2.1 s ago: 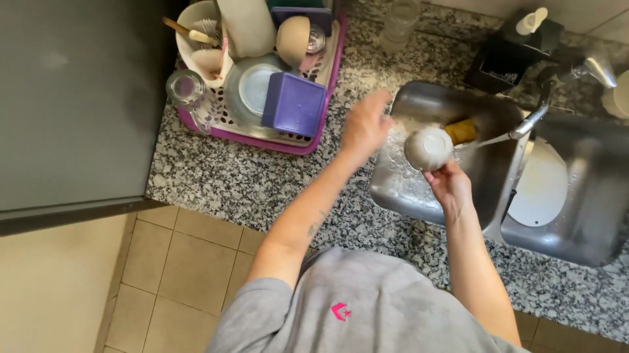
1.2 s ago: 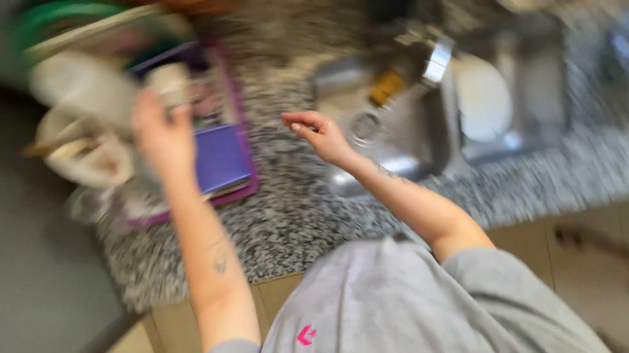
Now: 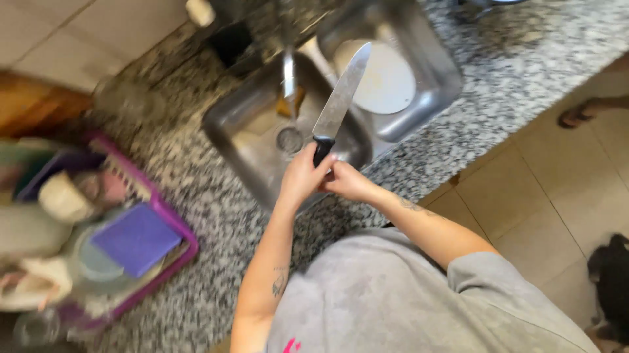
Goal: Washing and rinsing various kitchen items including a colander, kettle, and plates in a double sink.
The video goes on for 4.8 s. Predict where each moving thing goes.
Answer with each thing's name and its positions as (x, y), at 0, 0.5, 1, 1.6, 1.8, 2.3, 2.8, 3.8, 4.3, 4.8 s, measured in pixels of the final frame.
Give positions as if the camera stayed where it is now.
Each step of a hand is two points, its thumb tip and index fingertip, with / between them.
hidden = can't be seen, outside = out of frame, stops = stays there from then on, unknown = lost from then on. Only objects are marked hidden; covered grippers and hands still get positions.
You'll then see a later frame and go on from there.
large black-handled chef's knife: (339, 103) (255, 145) (269, 121) (278, 128) (277, 157) (267, 138) (276, 134) (263, 142) (275, 172) (285, 158)
yellow sponge: (290, 103) (289, 97) (296, 142) (285, 147) (298, 110) (295, 150) (303, 144) (291, 160) (300, 107) (279, 131)
left hand: (334, 155)/(323, 150) (263, 186)/(258, 191) (281, 163)/(276, 165) (287, 179)/(279, 178) (288, 195)/(280, 196) (278, 183)/(262, 180) (268, 159)/(283, 163) (274, 188)/(263, 181) (282, 215)/(269, 206) (298, 166)/(305, 164)
right hand: (318, 188)/(317, 179) (278, 89)/(295, 88) (280, 152)/(282, 145) (266, 140)/(279, 147) (277, 113)/(286, 112) (286, 139)/(281, 145) (303, 129)/(296, 135) (285, 138)/(269, 164) (283, 94)/(294, 107) (282, 143)/(296, 140)

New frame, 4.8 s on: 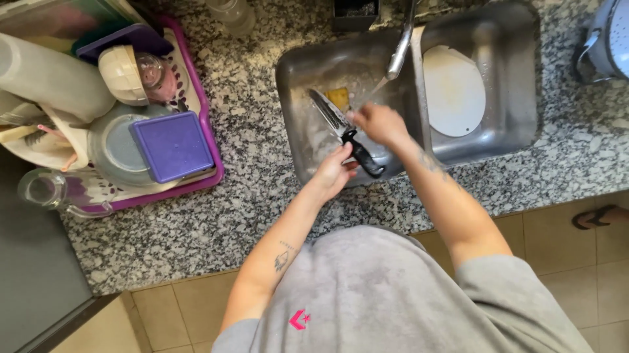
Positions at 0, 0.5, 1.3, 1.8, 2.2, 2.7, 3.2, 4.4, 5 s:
large black-handled chef's knife: (343, 130) (352, 89) (376, 93) (382, 98) (345, 125) (194, 129) (187, 104) stops
white plastic cutting board: (453, 90) (453, 90) (453, 90) (453, 90) (453, 90) (453, 90) (453, 90) (450, 101) (363, 102)
purple square plastic container: (172, 146) (172, 146) (172, 146) (172, 146) (172, 146) (145, 142) (151, 135) (163, 129) (163, 129)
left hand: (352, 144)/(357, 145) (329, 86)/(325, 78) (313, 191)/(313, 179) (297, 209)/(297, 198) (195, 187)/(190, 163) (143, 182)/(148, 165) (175, 171)/(183, 161) (354, 134)/(350, 114) (335, 104)/(333, 91)
right hand: (349, 115)/(360, 118) (380, 113)/(381, 106) (391, 90)/(399, 87) (404, 100)/(413, 95) (371, 163)/(360, 141) (177, 153)/(180, 119) (345, 108)/(342, 107) (506, 122)/(510, 121) (395, 68)/(420, 56)

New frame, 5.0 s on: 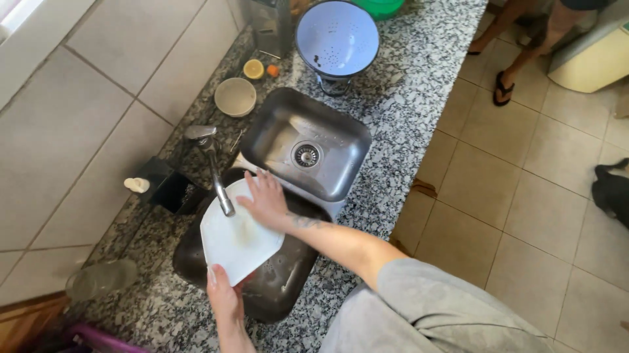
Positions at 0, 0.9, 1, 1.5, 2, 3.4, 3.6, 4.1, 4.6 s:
white plastic cutting board: (241, 232) (214, 236) (226, 220) (251, 232) (235, 240) (255, 276) (260, 287) (273, 266) (277, 265)
left hand: (213, 264)/(214, 250) (217, 266)/(220, 243) (226, 258)/(232, 232) (216, 223)/(203, 218) (205, 267)/(208, 252) (215, 325)/(237, 307) (220, 324)/(250, 299) (257, 325)/(262, 310) (256, 322)/(262, 309)
right hand: (237, 196)/(247, 172) (216, 253)/(213, 234) (229, 232)/(231, 233) (265, 206)/(261, 202) (221, 225)/(232, 196) (287, 262)/(281, 254) (289, 257)/(283, 255) (302, 241)/(292, 246) (303, 241)/(292, 246)

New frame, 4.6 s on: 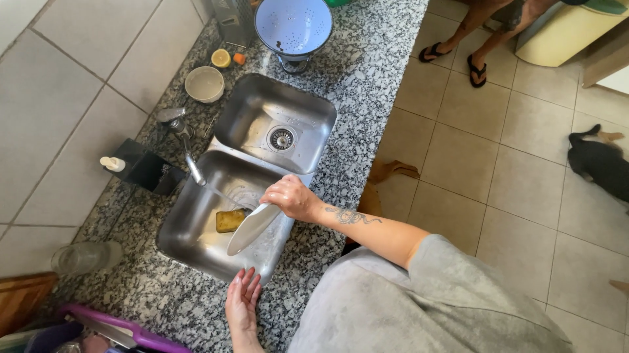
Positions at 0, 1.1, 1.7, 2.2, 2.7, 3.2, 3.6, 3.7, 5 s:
white plastic cutting board: (254, 227) (234, 228) (9, 322) outside stops
light blue colander: (293, 24) (293, 24) hidden hidden hidden hidden (311, 42) (304, 52) (195, 239)
left hand: (237, 278)/(243, 270) (235, 293)/(240, 284) outside/(194, 343) (182, 352)/(184, 338) (162, 336)/(152, 327) (242, 269)/(244, 260) (250, 238)/(252, 232) (252, 235)/(254, 229) (196, 276)/(165, 281)
right hand: (271, 196)/(261, 201) (247, 209)/(237, 208) outside (12, 347)/outside (130, 314)/(101, 305) (263, 159)/(261, 152) (307, 50)/(305, 50) (318, 60)/(317, 51) (232, 214)/(231, 208)

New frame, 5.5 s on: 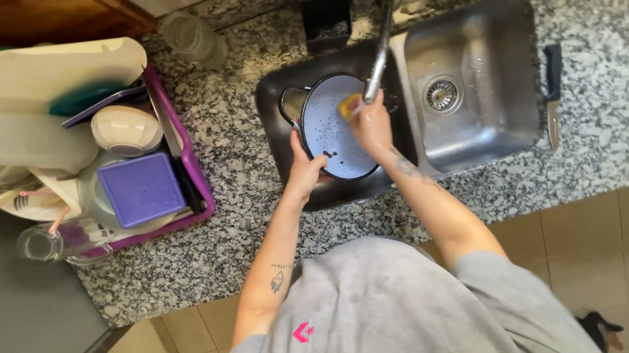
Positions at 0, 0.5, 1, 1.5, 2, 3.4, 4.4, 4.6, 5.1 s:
yellow sponge: (349, 106) (332, 113) (318, 126) (304, 138) (290, 151) (373, 89) stops
light blue colander: (341, 127) (326, 134) (340, 126) (347, 144) (348, 144) (371, 140) (364, 123) (352, 111) (338, 110)
left hand: (321, 161)/(294, 131) (302, 171)/(276, 137) (317, 160)/(290, 121) (327, 179)/(308, 132) (326, 176)/(299, 133) (351, 165)/(335, 118) (339, 160)/(333, 145) (306, 159)/(300, 146) (293, 107)/(297, 115)
right hand: (358, 114)/(356, 107) (339, 124)/(335, 115) (319, 161)/(319, 159) (338, 173)/(333, 161) (304, 161)/(303, 147) (344, 124)/(338, 143) (365, 120)/(353, 112) (377, 102)/(378, 96) (381, 90)/(374, 89)

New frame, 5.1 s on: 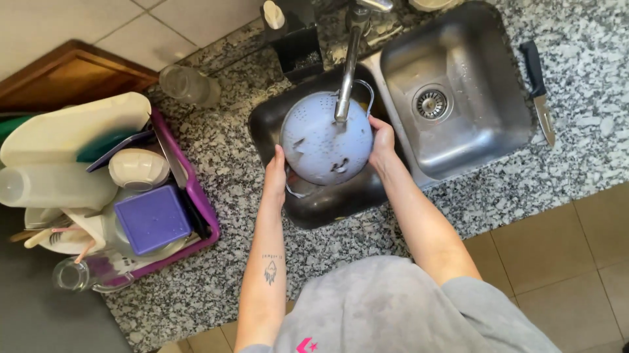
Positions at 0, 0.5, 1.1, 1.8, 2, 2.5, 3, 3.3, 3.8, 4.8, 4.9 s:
light blue colander: (326, 137) (328, 134) (339, 140) (325, 136) (321, 139) (322, 152) (332, 148) (328, 152) (318, 158) stops
left hand: (279, 141)/(287, 146) (299, 117)/(305, 117) (316, 117)/(324, 118) (286, 126)/(300, 122) (285, 129)/(298, 125) (299, 142)/(309, 141) (302, 138)/(310, 129) (287, 152)/(295, 139) (280, 153)/(285, 144) (297, 148)/(300, 144) (296, 145)/(302, 142)
right hand: (367, 114)/(361, 113) (363, 129)/(366, 111) (317, 88)/(319, 86) (322, 138)/(315, 123) (328, 147)/(341, 122) (327, 110)/(326, 113) (310, 137)/(301, 130) (352, 166)/(363, 152) (353, 120)/(337, 127) (297, 109)/(302, 103) (298, 124)/(300, 106)

